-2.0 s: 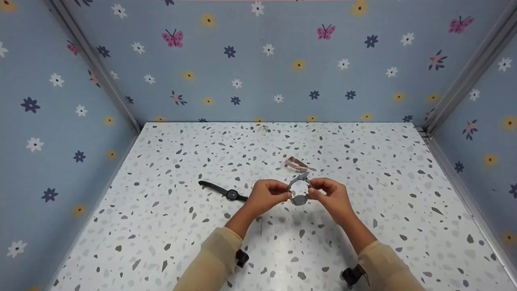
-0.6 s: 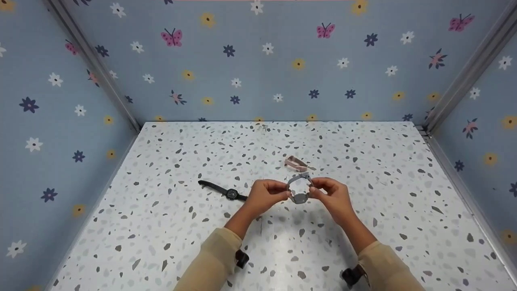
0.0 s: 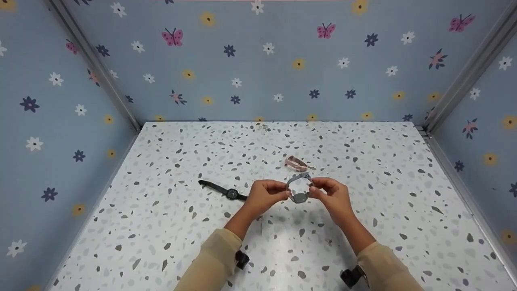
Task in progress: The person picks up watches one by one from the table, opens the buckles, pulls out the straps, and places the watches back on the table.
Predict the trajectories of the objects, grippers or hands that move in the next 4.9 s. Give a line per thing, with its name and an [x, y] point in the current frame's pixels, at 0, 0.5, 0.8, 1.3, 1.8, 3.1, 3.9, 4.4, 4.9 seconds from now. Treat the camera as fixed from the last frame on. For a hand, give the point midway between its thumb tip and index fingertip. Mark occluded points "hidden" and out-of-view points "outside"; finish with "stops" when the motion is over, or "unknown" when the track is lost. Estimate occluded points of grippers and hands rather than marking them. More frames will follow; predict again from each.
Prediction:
gray-blue wristwatch: [300, 197] [301, 196] [301, 195] [303, 194] [303, 193] [312, 193] [323, 191] [327, 196] [329, 201]
left hand: [284, 187] [284, 186] [283, 185] [284, 184] [283, 184] [278, 184] [281, 183] [284, 180] [284, 175]
right hand: [304, 181] [304, 177] [307, 180] [311, 178] [313, 177] [319, 177] [328, 176] [332, 181] [337, 185]

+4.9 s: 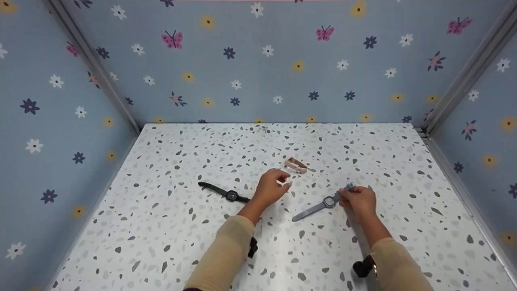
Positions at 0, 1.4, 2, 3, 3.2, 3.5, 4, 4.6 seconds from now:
pink wristwatch: [296, 166] [298, 166] [299, 171] [294, 174] [293, 173] [294, 176] [297, 186] [301, 195]
left hand: [284, 176] [287, 165] [291, 176] [288, 175] [289, 173] [288, 176] [291, 187] [294, 189]
right hand: [336, 187] [331, 187] [331, 188] [314, 184] [313, 182] [311, 182] [306, 181] [300, 187]

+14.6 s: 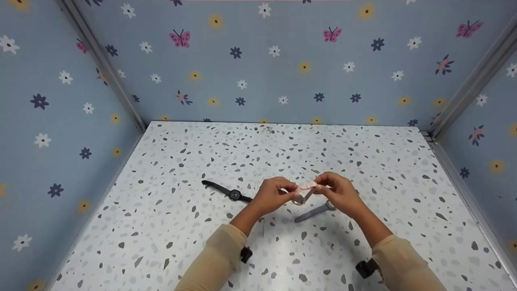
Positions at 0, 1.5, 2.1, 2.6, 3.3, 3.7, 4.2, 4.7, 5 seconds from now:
right hand: [308, 181] [304, 180] [305, 180] [306, 180] [311, 177] [312, 176] [315, 175] [317, 174] [319, 172]

